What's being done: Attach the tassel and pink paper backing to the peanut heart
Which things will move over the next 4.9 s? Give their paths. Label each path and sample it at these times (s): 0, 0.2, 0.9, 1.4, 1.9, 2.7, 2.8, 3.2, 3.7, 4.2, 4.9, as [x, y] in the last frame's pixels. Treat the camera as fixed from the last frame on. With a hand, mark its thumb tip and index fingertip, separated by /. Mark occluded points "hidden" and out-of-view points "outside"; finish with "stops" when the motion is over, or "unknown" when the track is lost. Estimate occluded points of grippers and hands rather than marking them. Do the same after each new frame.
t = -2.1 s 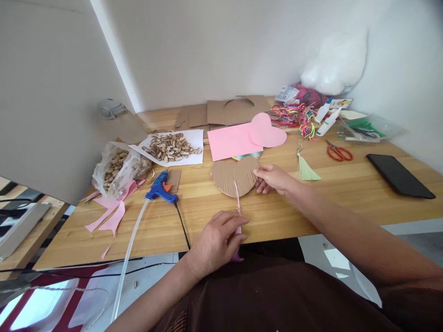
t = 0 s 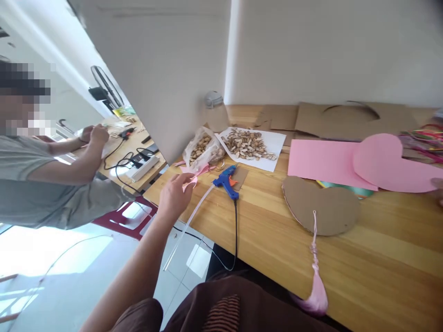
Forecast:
peanut-covered cardboard heart with pink tassel: [320, 206] [320, 206] [320, 206] [320, 206] [320, 206] [320, 206] [320, 206] [320, 206] [315, 208] [323, 218] [317, 220]
blue hot glue gun: [226, 181] [226, 181] [226, 181] [228, 179] [238, 168] hidden outside outside [390, 210] [377, 210] [389, 216]
pink paper scraps: [192, 179] [190, 183] [179, 187] stops
small cardboard square: [239, 177] [239, 177] [239, 177] [239, 177] [243, 178] [248, 179] [245, 177] [228, 173] stops
left hand: [193, 183]/[194, 177] [186, 188]/[184, 182] [203, 186]/[201, 185] [222, 183]/[217, 179] [228, 181]/[225, 169] [262, 198]/[269, 185] [256, 196]/[261, 188] [274, 197]/[279, 191] [292, 192]/[281, 169] [293, 197]/[287, 174] [299, 205]/[291, 184]

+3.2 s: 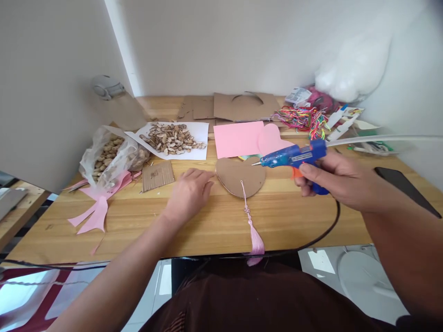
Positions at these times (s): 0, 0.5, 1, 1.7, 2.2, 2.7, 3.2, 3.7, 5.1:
peanut-covered cardboard heart with pink tassel: [241, 177] [242, 179] [248, 184] [244, 187] stops
blue hot glue gun: [296, 159] [274, 163] [270, 165] [274, 167] [276, 176] [272, 178] [270, 177] [269, 177] [273, 178]
left hand: [209, 182]/[213, 175] [224, 172]/[211, 155] [225, 176]/[217, 158] [230, 181]/[222, 166] [233, 186]/[236, 182] stops
right hand: [302, 166]/[302, 175] [268, 173]/[279, 180] [263, 171]/[264, 177] [267, 175]/[268, 185] [269, 187]/[283, 196] [267, 187]/[280, 198] [265, 187]/[278, 194] [266, 187]/[279, 192] [269, 186]/[294, 193]

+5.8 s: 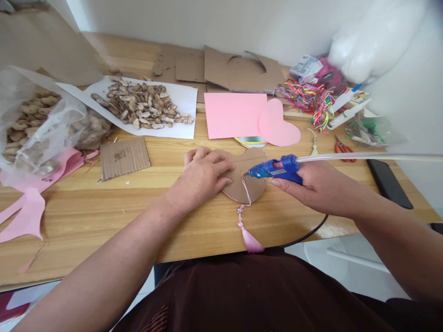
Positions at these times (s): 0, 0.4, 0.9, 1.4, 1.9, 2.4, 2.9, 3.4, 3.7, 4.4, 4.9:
blue hot glue gun: [277, 170] [296, 151] [279, 146] [265, 149] [265, 149] [265, 149] [268, 149] [272, 148] [276, 144] [278, 143] [281, 141]
right hand: [273, 181]/[292, 190] [287, 163]/[305, 175] [274, 156]/[292, 167] [262, 159]/[274, 165] [264, 159]/[279, 166] [264, 158]/[278, 164] [265, 159]/[278, 166] [269, 157]/[286, 164] [272, 154]/[290, 163] [274, 152]/[288, 160] [276, 150]/[290, 160]

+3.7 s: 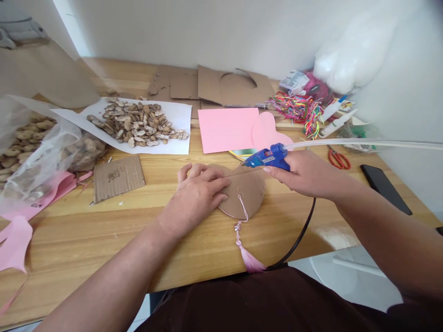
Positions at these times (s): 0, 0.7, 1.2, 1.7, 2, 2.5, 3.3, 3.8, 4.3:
blue hot glue gun: [269, 159] [271, 156] [274, 154] [279, 155] [284, 158] [286, 159] [295, 171] [298, 179] [299, 193]
left hand: [224, 192]/[230, 185] [224, 193]/[230, 185] [224, 192]/[230, 185] [224, 192]/[230, 185] [223, 192]/[229, 185] [222, 192]/[229, 185] [223, 209]/[227, 185] stops
right hand: [266, 168]/[284, 176] [267, 166]/[282, 173] [269, 163]/[284, 172] [276, 165]/[296, 175] [280, 167]/[301, 178] [282, 168]/[304, 180] [290, 180]/[315, 194] [292, 189]/[319, 201] [293, 203]/[322, 216]

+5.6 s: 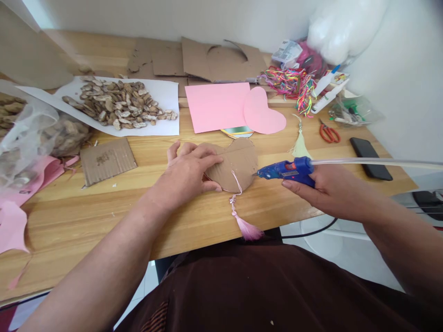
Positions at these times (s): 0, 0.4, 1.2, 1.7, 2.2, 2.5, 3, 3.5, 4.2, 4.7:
blue hot glue gun: [286, 171] [288, 156] [282, 181] [283, 182] [277, 184] [279, 183] [280, 183] [280, 184] [278, 184] [272, 185]
right hand: [282, 182]/[313, 191] [282, 168]/[311, 178] [276, 195]/[310, 204] [276, 197]/[306, 205] [273, 200]/[298, 207] [274, 199]/[300, 206] [275, 198]/[299, 205] [273, 200]/[301, 208] [273, 200]/[302, 206] [268, 200]/[301, 207]

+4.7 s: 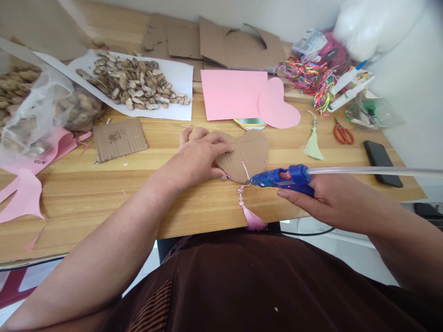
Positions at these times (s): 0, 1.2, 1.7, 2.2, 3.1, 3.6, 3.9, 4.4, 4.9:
blue hot glue gun: [284, 178] [267, 167] [270, 165] [266, 167] [273, 171] [282, 175] [283, 176] [271, 160] [269, 142]
left hand: [226, 171]/[233, 153] [221, 167]/[231, 152] [221, 168]/[230, 152] [220, 165]/[230, 151] [219, 165]/[230, 151] [220, 165]/[230, 152] [220, 166]/[230, 152] [213, 153]/[227, 140] [267, 196]/[268, 180]
right hand: [279, 193]/[311, 202] [259, 183]/[283, 190] [262, 180]/[271, 183] [260, 182]/[272, 188] [268, 187]/[287, 194] [279, 193]/[307, 200] [279, 193]/[309, 202] [266, 176]/[278, 185] [264, 159]/[277, 171]

